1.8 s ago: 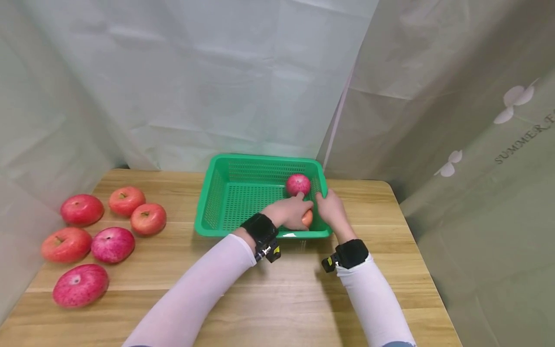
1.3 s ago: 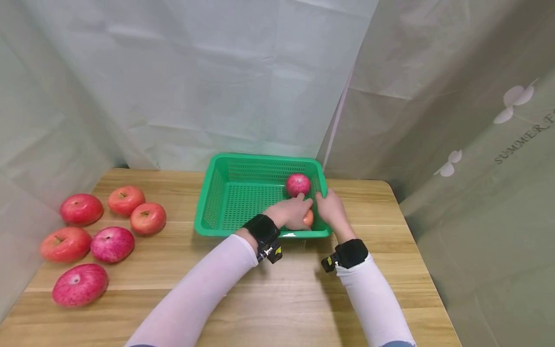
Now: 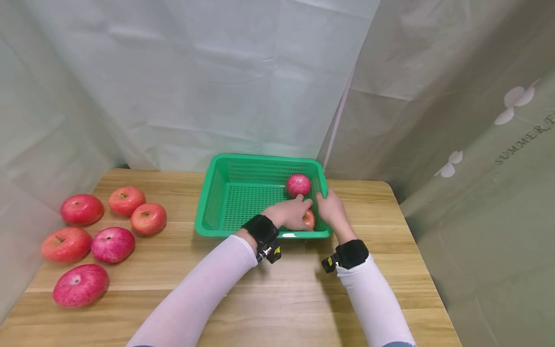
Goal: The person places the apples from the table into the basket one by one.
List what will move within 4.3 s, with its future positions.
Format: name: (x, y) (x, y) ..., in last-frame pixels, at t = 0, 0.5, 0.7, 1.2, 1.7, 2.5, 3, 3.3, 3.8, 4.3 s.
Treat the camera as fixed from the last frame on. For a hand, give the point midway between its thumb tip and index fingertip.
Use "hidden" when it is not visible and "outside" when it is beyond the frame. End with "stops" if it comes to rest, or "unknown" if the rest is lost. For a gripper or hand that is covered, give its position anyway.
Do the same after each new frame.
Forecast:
left hand: (304, 218) (303, 218) (303, 218) (303, 217) (302, 217) (300, 214) (300, 213) (298, 210) (288, 207) (275, 205)

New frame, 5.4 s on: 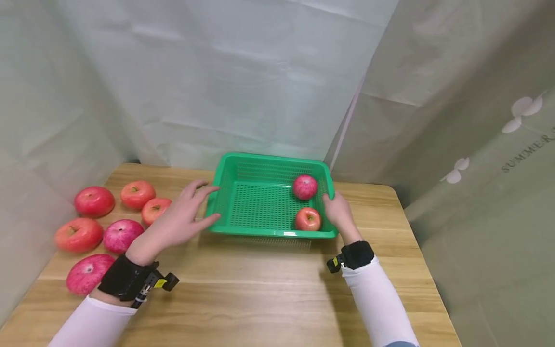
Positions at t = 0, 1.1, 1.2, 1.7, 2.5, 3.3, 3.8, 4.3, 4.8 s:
left hand: (208, 202) (165, 203) (163, 204) (157, 205) (159, 206) (163, 207) (165, 211) stops

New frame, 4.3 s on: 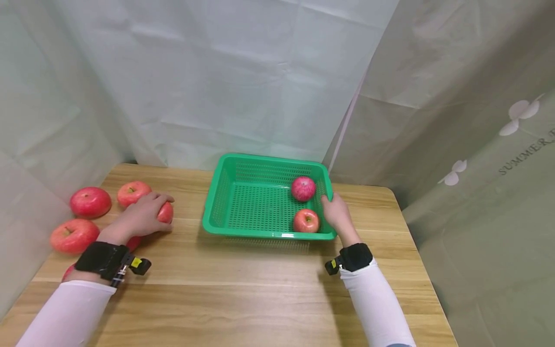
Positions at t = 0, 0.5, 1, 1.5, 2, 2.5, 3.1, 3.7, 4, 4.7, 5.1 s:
orange-red apple: (157, 214) (157, 214) (158, 214) (158, 214) (158, 214) (158, 214) (157, 213) (158, 212) (159, 208) (164, 200) (165, 193)
left hand: (162, 214) (162, 215) (162, 215) (161, 216) (161, 216) (161, 216) (161, 215) (161, 213) (161, 209) (164, 199) (165, 190)

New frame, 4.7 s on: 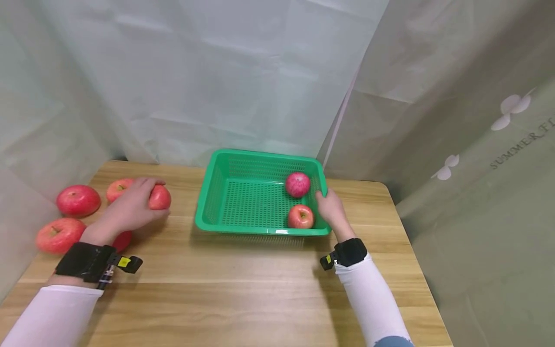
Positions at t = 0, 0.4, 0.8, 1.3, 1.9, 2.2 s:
orange-red apple: (155, 198) (156, 191) (165, 184) (208, 180) (244, 187) (252, 185)
left hand: (155, 197) (157, 188) (165, 179) (206, 179) (244, 189) (253, 187)

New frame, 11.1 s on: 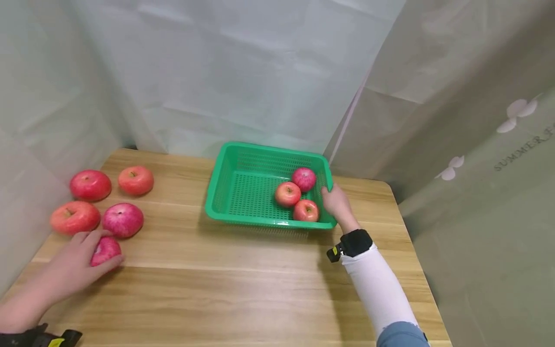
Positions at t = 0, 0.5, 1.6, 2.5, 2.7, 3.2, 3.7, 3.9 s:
mottled pink-red apple: (99, 253) (98, 259) (141, 221) (212, 181) (212, 181) (217, 175) (237, 165) (245, 162)
left hand: (105, 245) (104, 258) (144, 221) (210, 179) (211, 180) (216, 175) (234, 164) (241, 164)

